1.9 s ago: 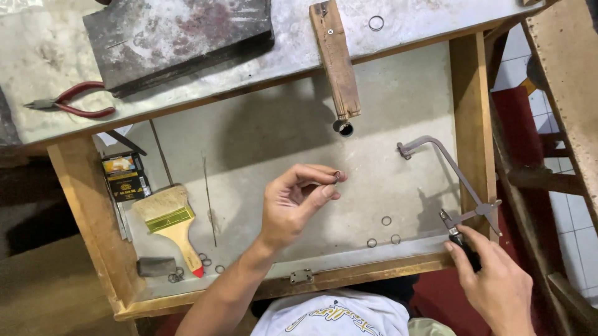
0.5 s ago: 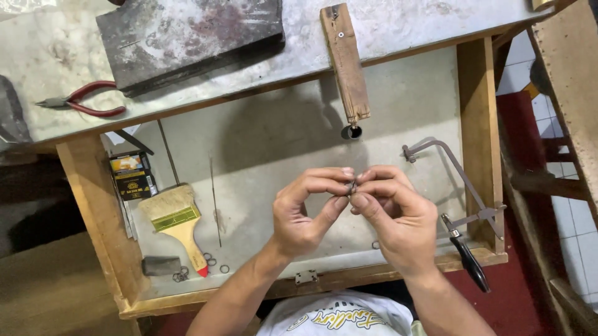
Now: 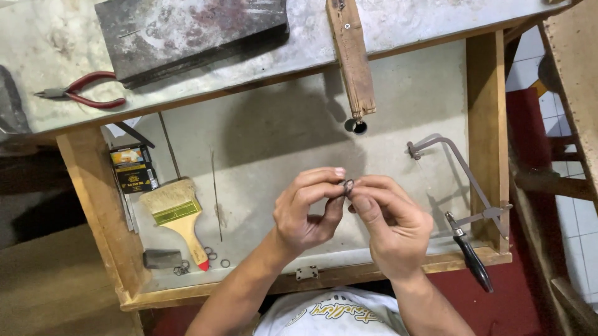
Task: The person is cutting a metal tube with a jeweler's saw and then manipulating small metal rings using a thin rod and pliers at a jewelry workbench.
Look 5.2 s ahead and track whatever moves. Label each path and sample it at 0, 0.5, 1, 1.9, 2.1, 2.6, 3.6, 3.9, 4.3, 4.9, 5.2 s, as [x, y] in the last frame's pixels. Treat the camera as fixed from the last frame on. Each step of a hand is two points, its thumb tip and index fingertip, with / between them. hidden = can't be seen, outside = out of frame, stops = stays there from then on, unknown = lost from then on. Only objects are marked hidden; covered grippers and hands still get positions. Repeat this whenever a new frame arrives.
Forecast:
small piece of coiled wire: [347, 187] [345, 185] [354, 190] [355, 194] [355, 194] [355, 194] [352, 185] [353, 196] [351, 207] [351, 204] [348, 182]
left hand: [345, 191]/[344, 187] [339, 191]/[338, 185] [351, 198]/[351, 188] [355, 202]/[354, 193] [355, 201]/[353, 192] [353, 202]/[352, 193] [350, 194]/[348, 187] [352, 202]/[351, 195] [352, 213]/[350, 207] [351, 209]/[347, 202] [346, 188]/[346, 183]
right hand: [359, 195]/[352, 194] [347, 177]/[352, 171] [352, 183]/[358, 174] [352, 184]/[357, 178] [353, 183]/[357, 178] [354, 183]/[356, 178] [348, 181]/[353, 170] [355, 183]/[354, 182] [353, 191]/[355, 194] [349, 189]/[354, 188] [351, 175]/[351, 167]

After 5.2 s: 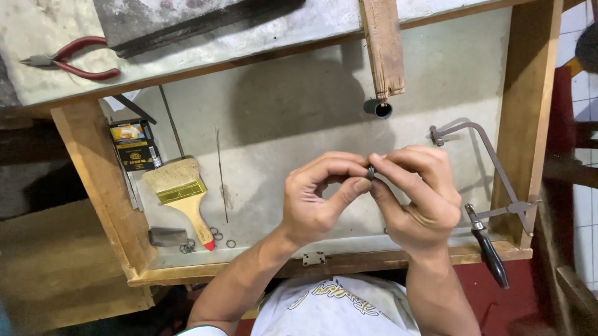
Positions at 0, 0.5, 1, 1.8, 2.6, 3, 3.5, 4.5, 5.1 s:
long dark wire coil: [381, 109] [381, 109] [381, 109] [381, 109] [376, 181] [397, 189] [395, 191] [402, 198] [404, 201]
small piece of coiled wire: [369, 173] [368, 168] [393, 181] [355, 153] [363, 160] [369, 170] [372, 177] hidden hidden
small dark metal ring: hidden hidden [426, 193] [397, 229] [397, 229] [397, 229] [397, 229] hidden hidden
left hand: [366, 180]/[366, 173] [366, 175]/[366, 169] [391, 193]/[393, 187] [355, 160]/[352, 156] [363, 175]/[363, 167] [371, 182]/[369, 174] [372, 187]/[372, 184] [370, 201]/[371, 187] [368, 199]/[370, 192]
right hand: [372, 165]/[374, 157] [368, 166]/[375, 153] [422, 192]/[437, 179] [369, 120]/[400, 95] [376, 188]/[374, 160] [378, 193]/[387, 170] [393, 179]/[383, 174] [384, 199]/[390, 183] [384, 203]/[391, 187]

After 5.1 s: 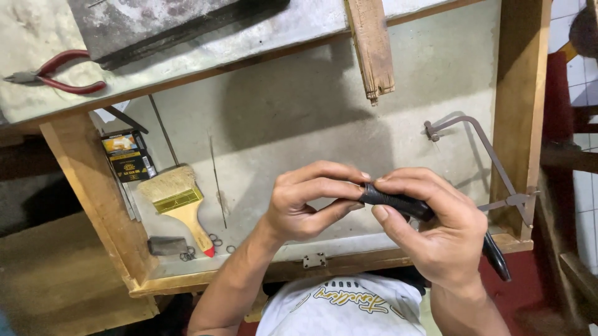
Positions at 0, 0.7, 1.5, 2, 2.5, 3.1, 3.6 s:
left hand: [361, 201]/[362, 194] [361, 206]/[362, 195] [361, 208]/[362, 203] [360, 209]/[362, 205] [360, 210]/[362, 205] [360, 207]/[361, 203] [359, 209]/[360, 208]
right hand: [377, 205]/[383, 187] [376, 208]/[384, 190] [377, 211]/[385, 195] [376, 212]/[384, 196] [374, 213]/[384, 196] [378, 214]/[383, 191] [378, 220]/[383, 196]

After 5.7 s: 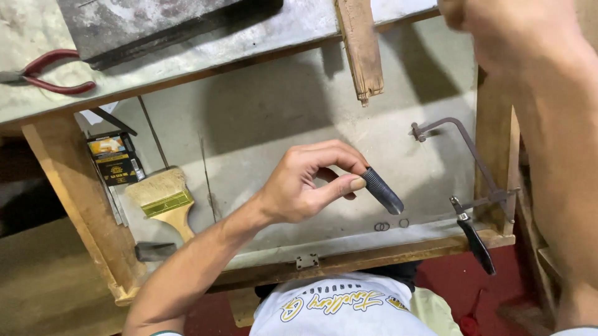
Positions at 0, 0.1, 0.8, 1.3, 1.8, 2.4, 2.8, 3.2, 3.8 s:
long dark wire coil: [382, 190] [383, 195] [394, 213] [398, 214] [400, 214] [399, 216] [399, 217] [399, 221] [404, 225]
thin metal needle file: hidden hidden [493, 238] [492, 234] [495, 239] [497, 243] [498, 244] [497, 252] [500, 251]
left hand: [362, 180]/[366, 179] [364, 183]/[366, 181] [379, 198]/[377, 198] [382, 198]/[382, 197] [384, 200]/[385, 197] [385, 202]/[385, 199] [384, 202]/[384, 200] [382, 201]/[385, 201] [389, 207]/[390, 203]

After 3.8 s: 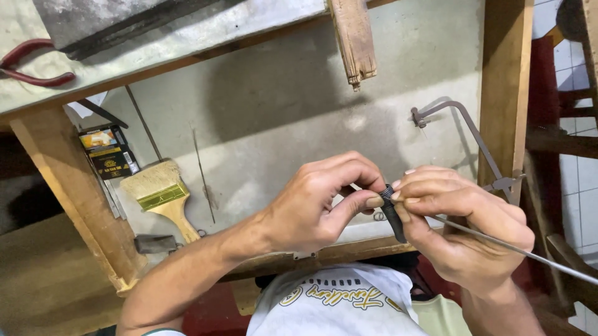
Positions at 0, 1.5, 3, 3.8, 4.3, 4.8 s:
long dark wire coil: [393, 215] [402, 215] [396, 236] [387, 253] [388, 253] [390, 233]
thin metal needle file: [493, 242] [437, 253] [420, 268] [411, 282] [413, 284] [418, 266]
left hand: [378, 196]/[379, 192] [369, 194]/[374, 191] [358, 211]/[364, 208] [353, 224]/[359, 225] [351, 229]/[359, 226] [356, 215]/[359, 210]
right hand: [395, 207]/[415, 208] [384, 213]/[401, 195] [371, 227]/[395, 213] [364, 242]/[383, 231] [363, 241]/[383, 233] [367, 225]/[388, 211]

